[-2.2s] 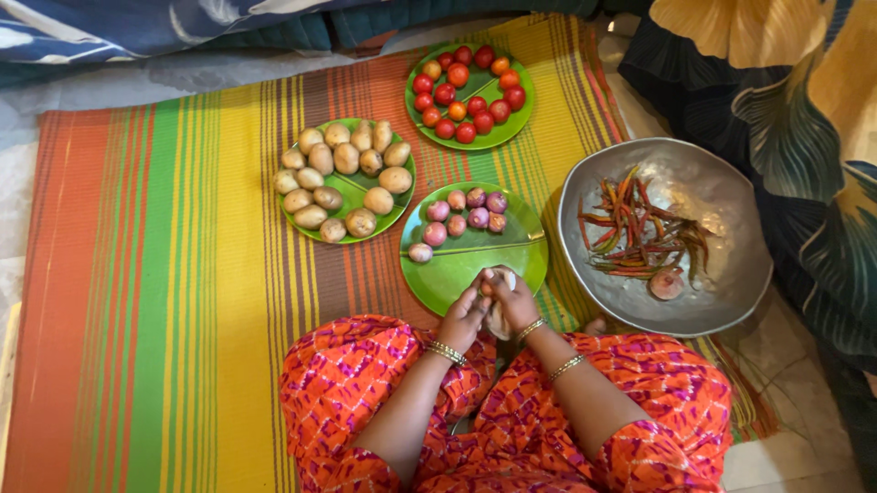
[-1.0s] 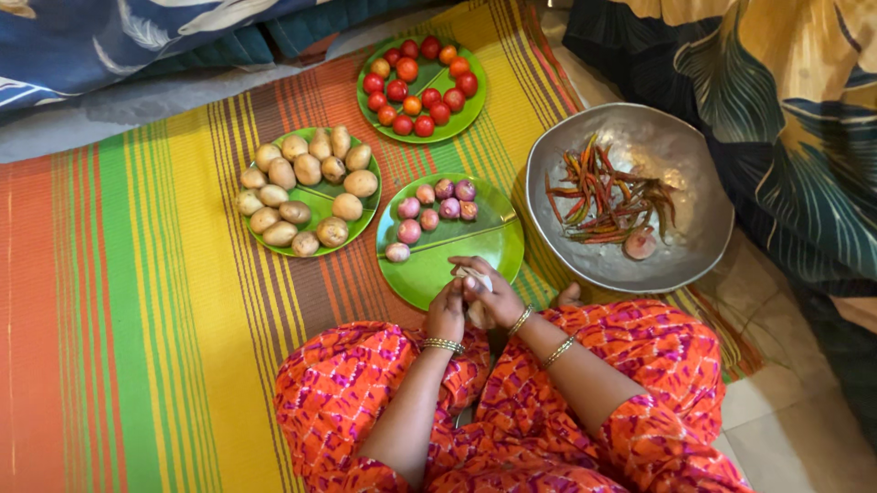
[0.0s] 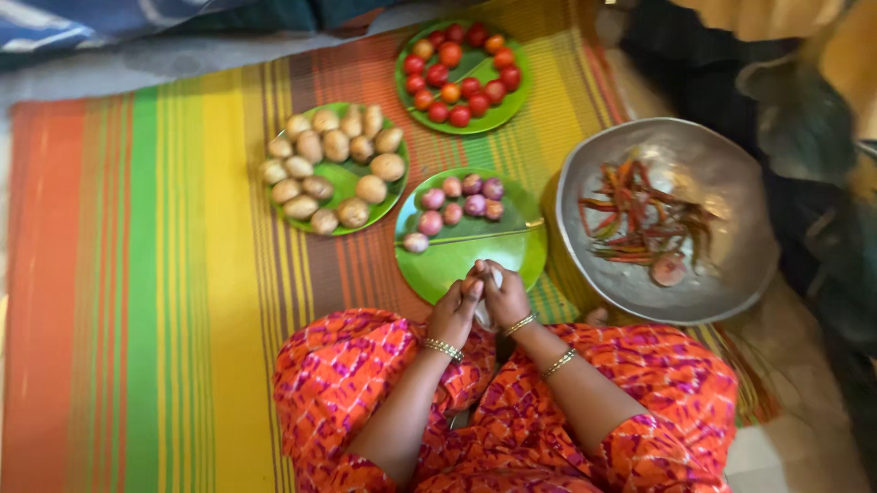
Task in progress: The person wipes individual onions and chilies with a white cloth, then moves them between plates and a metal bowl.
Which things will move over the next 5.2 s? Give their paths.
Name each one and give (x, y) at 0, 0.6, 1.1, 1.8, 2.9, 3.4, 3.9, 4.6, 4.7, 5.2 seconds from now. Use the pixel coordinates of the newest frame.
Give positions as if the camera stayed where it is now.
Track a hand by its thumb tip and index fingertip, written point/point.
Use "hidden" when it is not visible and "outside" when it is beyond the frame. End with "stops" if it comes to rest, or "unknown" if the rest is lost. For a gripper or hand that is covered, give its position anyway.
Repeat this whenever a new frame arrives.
small red onion: (473, 286) (453, 286) (439, 295) (426, 309) (429, 300) (431, 301) (439, 296) (504, 309) (515, 317) (508, 311)
white cloth: (486, 307) (465, 327) (457, 325) (444, 344) (444, 340) (453, 342) (450, 335) (530, 341) (543, 346) (531, 341)
left hand: (477, 285)/(477, 289) (454, 304)/(440, 271) (443, 309)/(427, 274) (431, 321)/(411, 298) (432, 315)/(420, 287) (436, 313)/(421, 287) (437, 311)/(429, 286) (517, 331)/(499, 298) (526, 341)/(507, 308) (515, 329)/(504, 300)
right hand: (481, 264)/(475, 274) (453, 277)/(444, 280) (448, 272)/(438, 282) (424, 308)/(417, 303) (435, 290)/(420, 299) (451, 283)/(430, 298) (446, 285)/(426, 293) (513, 284)/(514, 306) (523, 294)/(524, 305) (505, 297)/(508, 310)

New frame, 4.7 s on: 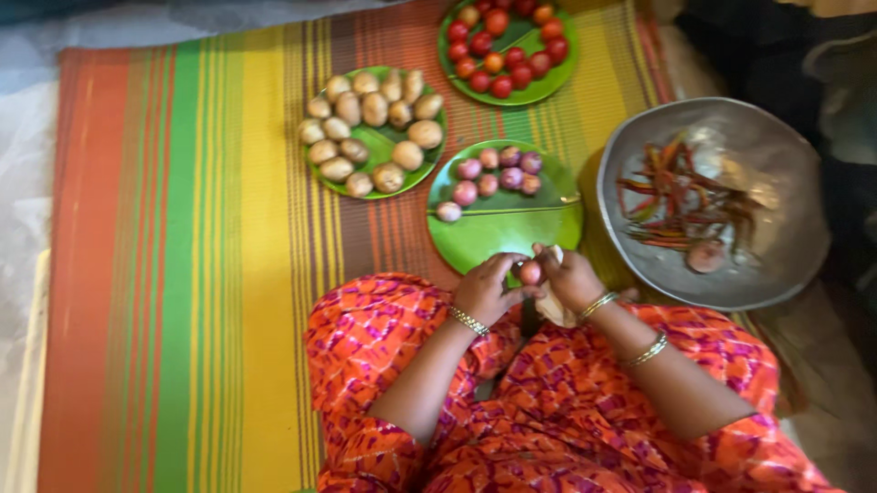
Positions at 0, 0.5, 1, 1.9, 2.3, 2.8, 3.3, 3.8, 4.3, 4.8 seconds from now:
small red onion: (530, 271) (525, 267) (526, 265) (525, 266) (526, 268) (519, 256) stops
left hand: (539, 291)/(524, 259) (529, 284)/(521, 256) (537, 282)/(518, 258) (532, 284)/(525, 256) (538, 289)/(521, 255) (532, 276)/(515, 245) (530, 275)/(516, 244) (534, 279)/(522, 243) (530, 269)/(522, 252) (530, 269)/(520, 248)
right hand: (541, 253)/(541, 265) (523, 253)/(524, 268) (532, 249)/(535, 250) (529, 261)/(533, 254) (534, 259)/(533, 262) (536, 259)/(537, 258) (538, 265)/(537, 259) (542, 263)/(540, 259) (545, 259)/(540, 259) (545, 255)/(538, 258)

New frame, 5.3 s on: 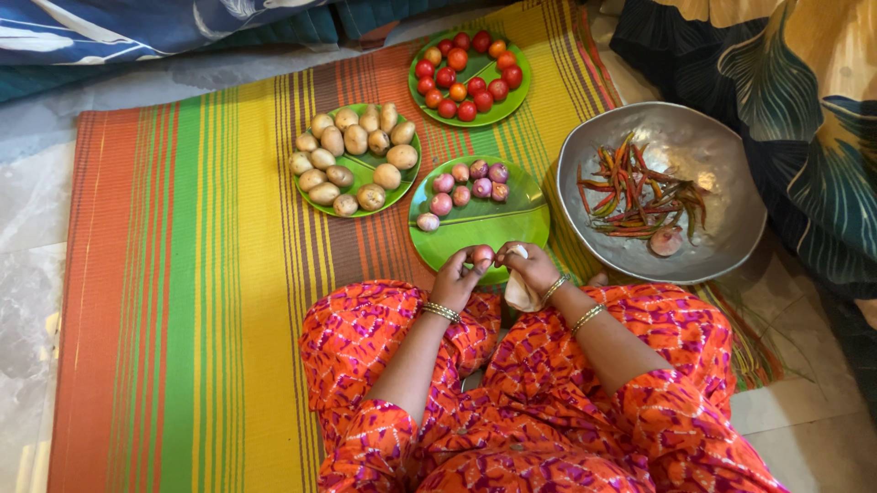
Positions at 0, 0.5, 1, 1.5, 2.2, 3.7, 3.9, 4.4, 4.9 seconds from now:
small red onion: (482, 256) (483, 258) (486, 262) (484, 262) (478, 253) (481, 267) (478, 268) stops
left hand: (489, 264)/(481, 252) (496, 272)/(478, 250) (495, 280)/(481, 251) (484, 277)/(481, 251) (488, 269)/(470, 241) (475, 257)/(482, 265) (469, 254)/(475, 280) (466, 249)/(477, 280) (467, 251)/(478, 267)

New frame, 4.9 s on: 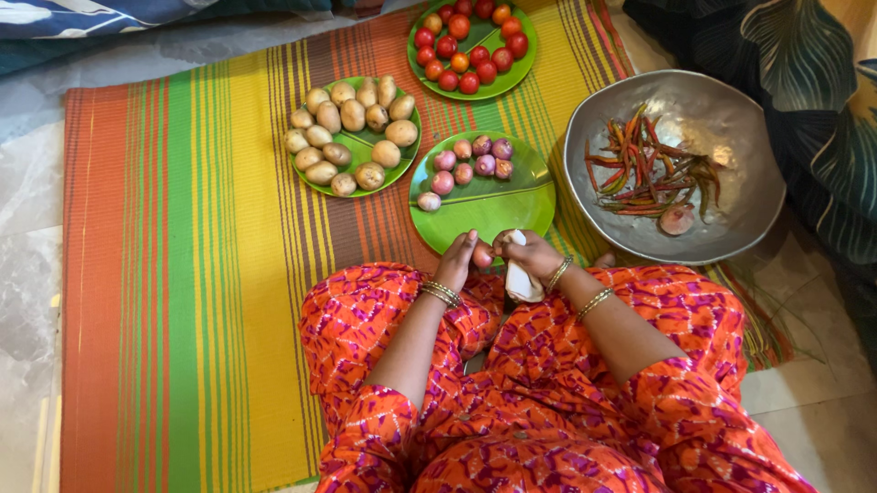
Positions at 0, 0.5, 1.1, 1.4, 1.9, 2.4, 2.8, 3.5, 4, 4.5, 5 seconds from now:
white cloth: (521, 277) (520, 271) (521, 276) (523, 280) (524, 283) (601, 227) (584, 235) (515, 268) (513, 267) (512, 279) (513, 285)
left hand: (471, 233)/(483, 249) (490, 248)/(483, 237) (473, 234)/(486, 252) (467, 230)/(482, 261) (470, 231)/(477, 272) (459, 232)/(477, 238) (480, 250)/(471, 229) (484, 253)/(472, 227) (479, 245)/(475, 234) (468, 237)/(477, 256) (472, 237)/(481, 271)
right hand: (503, 249)/(496, 251) (508, 237)/(501, 241) (503, 245)/(495, 248) (498, 253)/(492, 253) (498, 261)/(491, 259) (603, 189)/(603, 189) (583, 202)/(584, 193) (492, 243)/(491, 232) (492, 243)/(495, 239) (491, 261)/(488, 256) (494, 270)/(488, 267)

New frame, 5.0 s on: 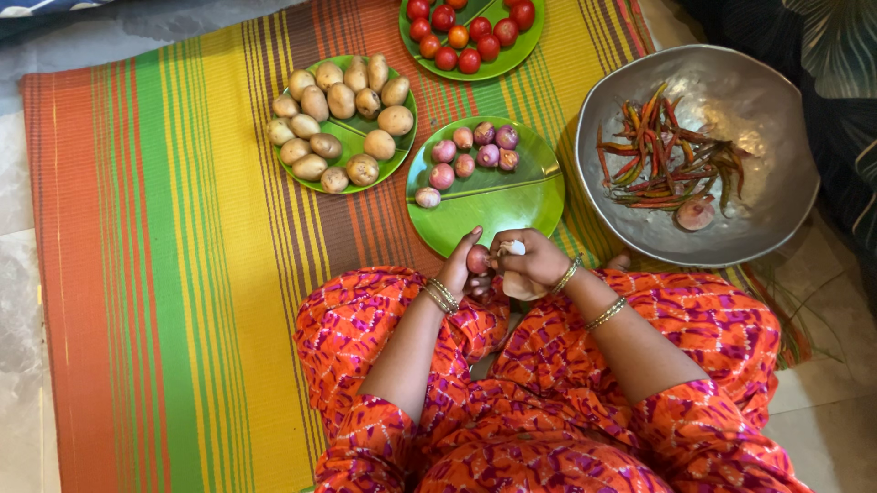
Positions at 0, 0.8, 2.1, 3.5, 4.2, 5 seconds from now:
small red onion: (478, 259) (483, 268) (474, 246) (484, 228) (480, 227) (491, 231)
white cloth: (521, 279) (528, 283) (526, 273) (521, 264) (600, 213) (514, 262)
left hand: (477, 228)/(486, 264) (491, 238)/(484, 276) (466, 219)/(482, 245) (491, 241)/(480, 216) (487, 243)/(472, 217) (493, 247)/(486, 220)
right hand: (501, 264)/(494, 260) (505, 271)/(499, 268) (488, 253)/(488, 237) (506, 231)/(504, 226) (604, 177)/(601, 165) (495, 222)/(500, 207)

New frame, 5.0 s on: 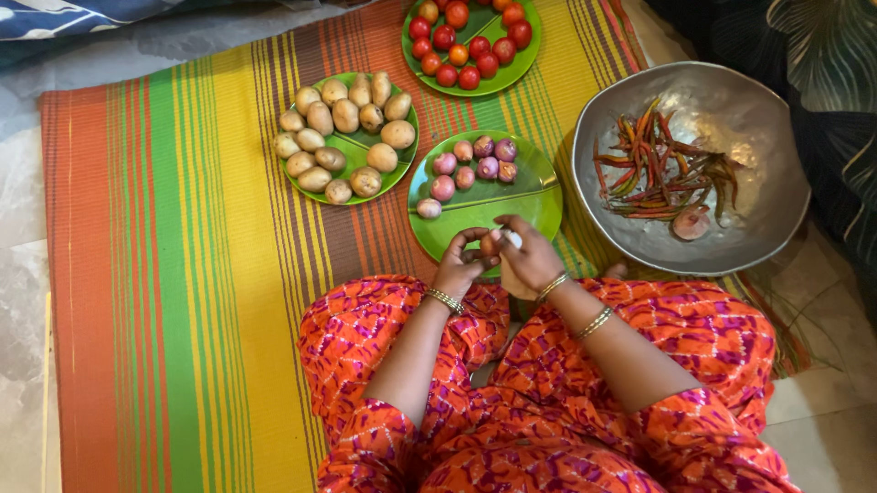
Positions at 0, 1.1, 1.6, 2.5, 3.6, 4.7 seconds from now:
right hand: (494, 236)/(498, 221) (502, 231)/(502, 230) (500, 229)/(501, 233) (496, 229)/(499, 232) (500, 225)/(503, 234) (509, 221)/(502, 231)

